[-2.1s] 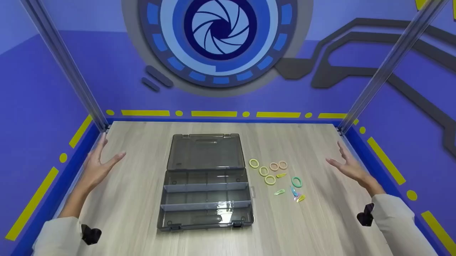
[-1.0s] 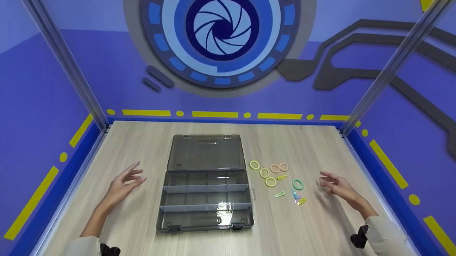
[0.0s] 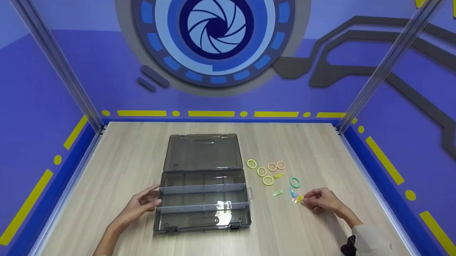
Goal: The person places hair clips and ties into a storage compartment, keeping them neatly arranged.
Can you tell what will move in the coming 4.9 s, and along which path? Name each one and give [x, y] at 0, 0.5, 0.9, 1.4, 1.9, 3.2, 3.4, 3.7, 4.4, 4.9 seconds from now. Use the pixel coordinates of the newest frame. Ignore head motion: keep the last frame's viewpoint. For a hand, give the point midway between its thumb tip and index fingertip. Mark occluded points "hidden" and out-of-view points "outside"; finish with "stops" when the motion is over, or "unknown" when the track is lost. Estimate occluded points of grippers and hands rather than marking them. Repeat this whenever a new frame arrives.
yellow snap hair clip: [299, 200] [298, 198] [301, 191] [301, 190] [301, 190] [287, 184] [278, 183] [266, 182] [231, 183] [208, 186]
right hand: [306, 202] [304, 202] [304, 197] [303, 193] [304, 194] [289, 188] [281, 187] [268, 185] [234, 185] [210, 189]

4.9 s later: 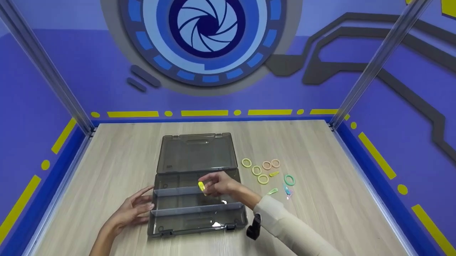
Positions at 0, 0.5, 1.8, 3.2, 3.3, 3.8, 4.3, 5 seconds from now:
yellow snap hair clip: [202, 187] [183, 194] [167, 203] [163, 206] stops
right hand: [204, 190] [186, 197] [172, 205] [172, 202] [176, 199] [214, 176] [263, 168] [289, 185]

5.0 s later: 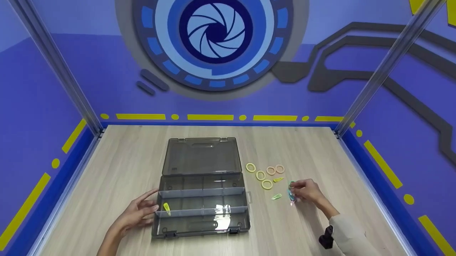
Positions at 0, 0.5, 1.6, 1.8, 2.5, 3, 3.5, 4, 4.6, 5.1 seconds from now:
pink snap hair clip: [291, 202] [291, 202] [297, 198] [299, 198] [295, 191] [268, 186] [245, 186] [226, 189] [206, 195] [196, 202]
right hand: [293, 191] [299, 200] [299, 200] [300, 200] [298, 195] [270, 188] [248, 188] [229, 192] [209, 198] [200, 204]

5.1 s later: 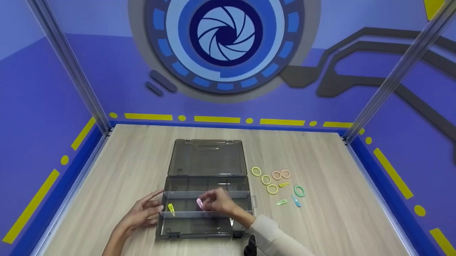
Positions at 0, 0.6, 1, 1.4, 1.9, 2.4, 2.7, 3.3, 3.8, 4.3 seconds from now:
pink snap hair clip: [200, 204] [193, 205] stops
right hand: [204, 206] [198, 207] [198, 207] [197, 208] [202, 206] [232, 191] [268, 185] [306, 195] [307, 203] [302, 204]

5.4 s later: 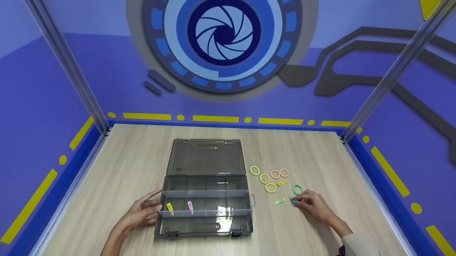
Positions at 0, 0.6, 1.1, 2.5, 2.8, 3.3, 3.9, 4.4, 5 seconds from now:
blue snap hair clip: [294, 201] [300, 196] [295, 190] [251, 184] [241, 184] [225, 188] [213, 198] [208, 204] [207, 204]
right hand: [296, 203] [301, 201] [296, 196] [253, 186] [242, 187] [228, 192] [216, 201] [214, 206] [213, 205]

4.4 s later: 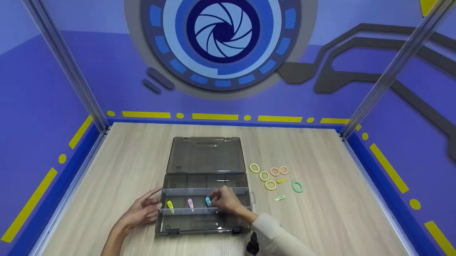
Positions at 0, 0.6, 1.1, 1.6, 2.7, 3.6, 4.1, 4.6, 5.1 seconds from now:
right hand: [214, 203] [213, 203] [215, 203] [245, 190] [288, 203] [283, 200] [286, 203] [284, 203] [281, 203]

